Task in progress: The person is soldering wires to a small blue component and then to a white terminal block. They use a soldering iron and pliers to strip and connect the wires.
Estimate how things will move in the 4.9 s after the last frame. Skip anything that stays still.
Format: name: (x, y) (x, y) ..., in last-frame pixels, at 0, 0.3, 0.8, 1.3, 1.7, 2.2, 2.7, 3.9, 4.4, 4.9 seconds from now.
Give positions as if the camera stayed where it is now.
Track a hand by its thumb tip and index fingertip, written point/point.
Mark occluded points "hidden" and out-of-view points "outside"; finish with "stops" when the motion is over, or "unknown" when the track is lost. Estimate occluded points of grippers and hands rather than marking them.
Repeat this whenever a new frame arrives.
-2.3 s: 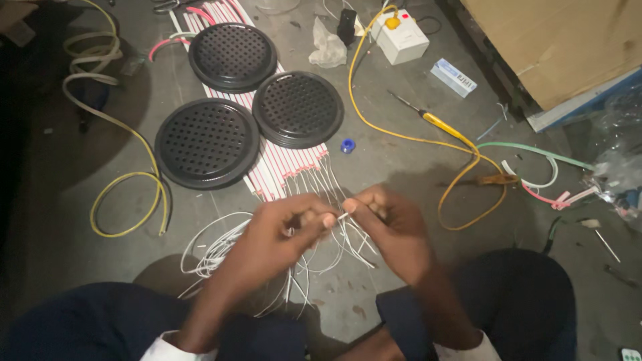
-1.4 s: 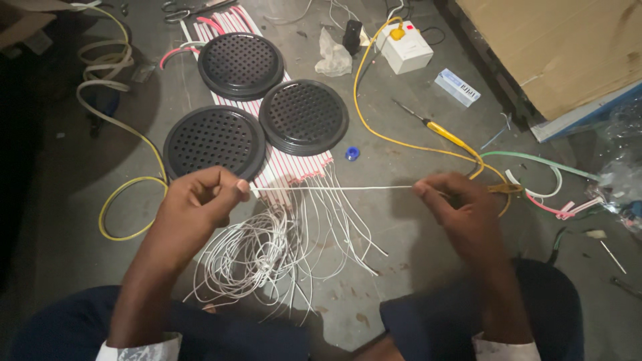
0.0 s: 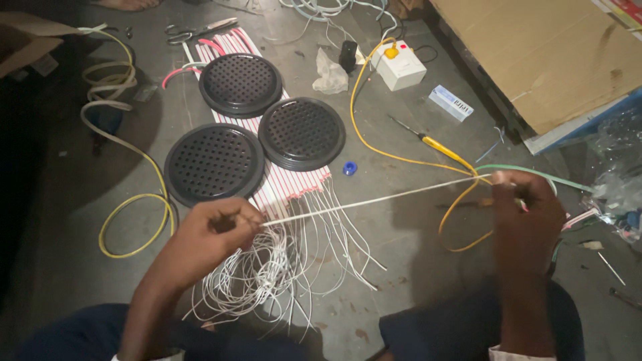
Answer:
coil of thin white wire: (251, 273) (246, 278) (251, 281) (249, 277) (244, 271) (237, 259) (286, 269) (290, 266) (270, 256) (254, 259)
left hand: (256, 227)/(259, 231) (262, 236)/(265, 237) (260, 227)/(260, 228) (257, 226)/(260, 225) (254, 207)/(257, 207) (196, 177)/(196, 166) (281, 240)/(278, 234) (290, 241)/(286, 235) (251, 210)/(257, 210) (221, 214)/(230, 213)
right hand: (498, 180)/(500, 182) (557, 179)/(559, 184) (556, 176)/(552, 184) (554, 178)/(551, 181) (534, 184)/(532, 188) (438, 197)/(441, 199) (391, 216)/(395, 218) (390, 210)/(396, 213) (436, 181)/(436, 187) (400, 203)/(405, 197)

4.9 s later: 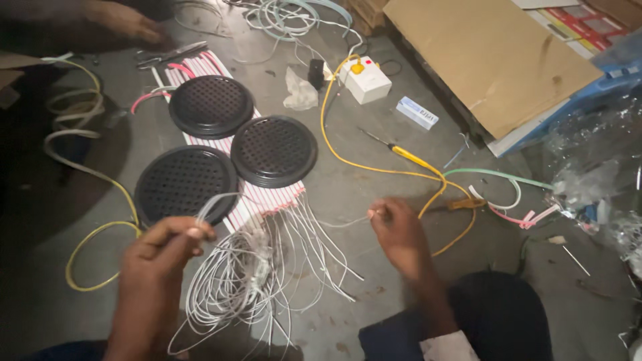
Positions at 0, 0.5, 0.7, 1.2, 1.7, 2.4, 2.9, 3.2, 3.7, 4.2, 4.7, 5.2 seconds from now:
coil of thin white wire: (233, 276) (253, 278) (249, 281) (209, 288) (210, 285) (210, 281) (252, 275) (254, 279) (249, 281) (247, 276) (239, 285) (125, 119)
cut length of white wire: hidden hidden hidden hidden hidden hidden hidden hidden hidden (224, 197) (146, 169) (175, 264)
blue-handled wire stripper pliers: (75, 155) (75, 155) (75, 155) (75, 155) (107, 160) (181, 171) (294, 241) (306, 229) (286, 252) (325, 235) (266, 285) (205, 123)
left hand: (197, 234)/(206, 233) (265, 252)/(263, 253) (263, 251)/(261, 254) (276, 255)/(273, 249) (241, 244)/(242, 243) (271, 234)/(271, 235) (255, 222)/(264, 220) (264, 226)/(271, 226) (260, 224)/(268, 220) (218, 215)/(222, 210) (109, 199)/(104, 193) (168, 282)/(164, 289)
right hand: (370, 211)/(375, 205) (339, 220)/(341, 207) (339, 217)/(337, 208) (130, 192)/(127, 173) (88, 172)/(68, 163) (183, 180)/(172, 154) (312, 258)/(302, 232) (306, 251)/(289, 218) (292, 265)/(293, 244) (320, 243)/(324, 229) (267, 296)/(268, 280) (158, 90)/(170, 111)

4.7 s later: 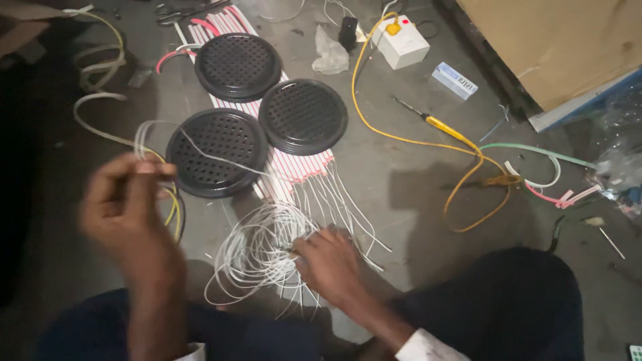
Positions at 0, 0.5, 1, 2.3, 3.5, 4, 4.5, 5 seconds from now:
coil of thin white wire: (269, 251) (155, 79) (85, 150) stops
cut length of white wire: (181, 135) (208, 228) (253, 196) (305, 213) (321, 213) (324, 214) (335, 199) (333, 212)
blue-handled wire stripper pliers: (296, 253) (243, 86) (316, 194) (322, 227) (352, 213) (346, 215) (354, 215) (358, 215)
left hand: (147, 165)/(142, 159) (202, 244)/(199, 250) (255, 190)/(258, 188) (297, 202)/(301, 208) (317, 207)/(315, 217) (323, 208)/(319, 209) (331, 227)/(328, 219) (334, 225)/(335, 207)
right hand: (297, 264)/(298, 248) (193, 48)/(204, 72) (285, 190)/(288, 185) (321, 235)/(329, 230) (331, 213)/(327, 217) (331, 222)/(328, 221) (337, 224)/(337, 225) (341, 223)/(344, 225)

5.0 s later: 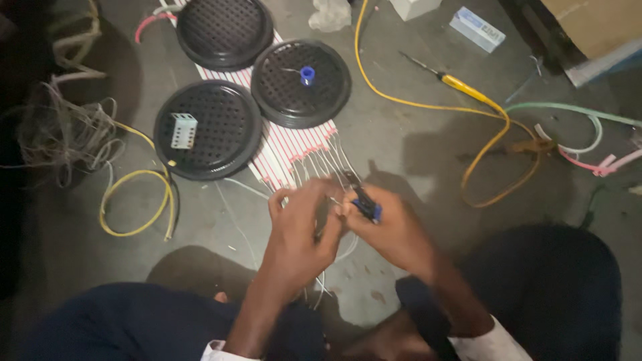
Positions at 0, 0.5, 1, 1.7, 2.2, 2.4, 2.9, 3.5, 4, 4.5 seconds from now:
cut length of white wire: (336, 201) (326, 195) (328, 197) (329, 196) (326, 195) (324, 197) (318, 206) (313, 190) (311, 187) (312, 198)
blue-handled wire stripper pliers: (366, 202) (360, 204) (347, 203) (342, 201) (340, 202) (338, 203) (348, 206) (385, 180) (389, 177) (343, 191)
left hand: (337, 216)/(337, 195) (330, 198)/(326, 194) (333, 196)/(328, 196) (334, 196)/(329, 197) (332, 198)/(328, 200) (328, 197)/(326, 199) (332, 202)/(321, 207) (319, 188)/(324, 183) (314, 185)/(317, 182) (317, 196)/(315, 186)
right hand: (347, 212)/(349, 213) (349, 203)/(354, 200) (345, 213)/(348, 199) (344, 215)/(344, 199) (342, 215)/(345, 202) (342, 217)/(348, 208) (339, 214)/(351, 215) (374, 183)/(377, 176) (378, 182)/(384, 181) (353, 208)/(341, 170)

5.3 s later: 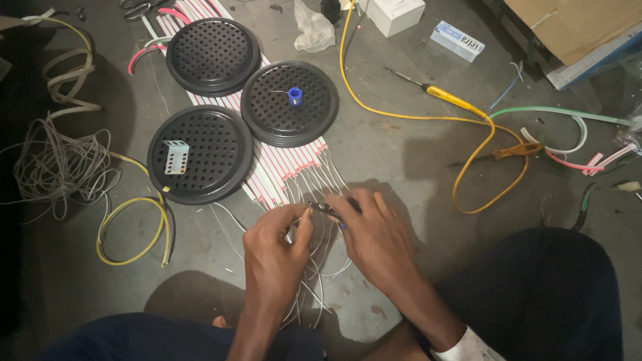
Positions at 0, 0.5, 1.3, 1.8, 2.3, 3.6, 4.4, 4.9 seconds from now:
cut length of white wire: (298, 221) (307, 219) (298, 209) (200, 207) (234, 211) (335, 229) stops
blue-handled wire stripper pliers: (329, 212) (337, 216) (368, 196) (389, 196) stops
small white packet-like block with dark dots: (177, 157) (177, 157) (177, 157) (177, 157) (253, 161) (364, 206) stops
left hand: (307, 214)/(304, 210) (315, 216)/(305, 219) (299, 207)/(307, 208) (199, 210)/(205, 208) (239, 204)/(242, 206) (343, 222)/(338, 223) stops
right hand: (345, 227)/(330, 195) (325, 222)/(333, 211) (365, 209)/(372, 190) (220, 165)/(224, 147) (278, 159)/(282, 142) (364, 209)/(363, 203) stops

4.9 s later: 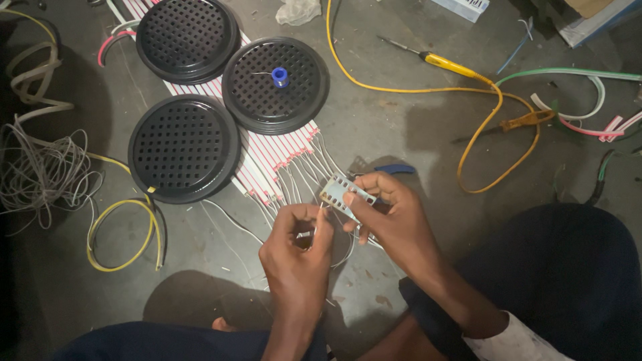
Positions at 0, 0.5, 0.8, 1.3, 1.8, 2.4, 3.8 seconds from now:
small white packet-like block with dark dots: (346, 196) (346, 193) (343, 196) (342, 196) (340, 196) (343, 192) (161, 158)
left hand: (325, 215)/(318, 216) (327, 216)/(325, 219) (329, 217)/(325, 221) (329, 218)/(323, 221) (325, 218)/(322, 222) (316, 218)/(311, 221) (309, 259)/(296, 254)
right hand: (349, 200)/(348, 190) (348, 197)/(348, 187) (347, 199)/(345, 187) (347, 200)/(345, 187) (345, 200)/(342, 189) (348, 195)/(352, 185) (168, 158)/(166, 127)

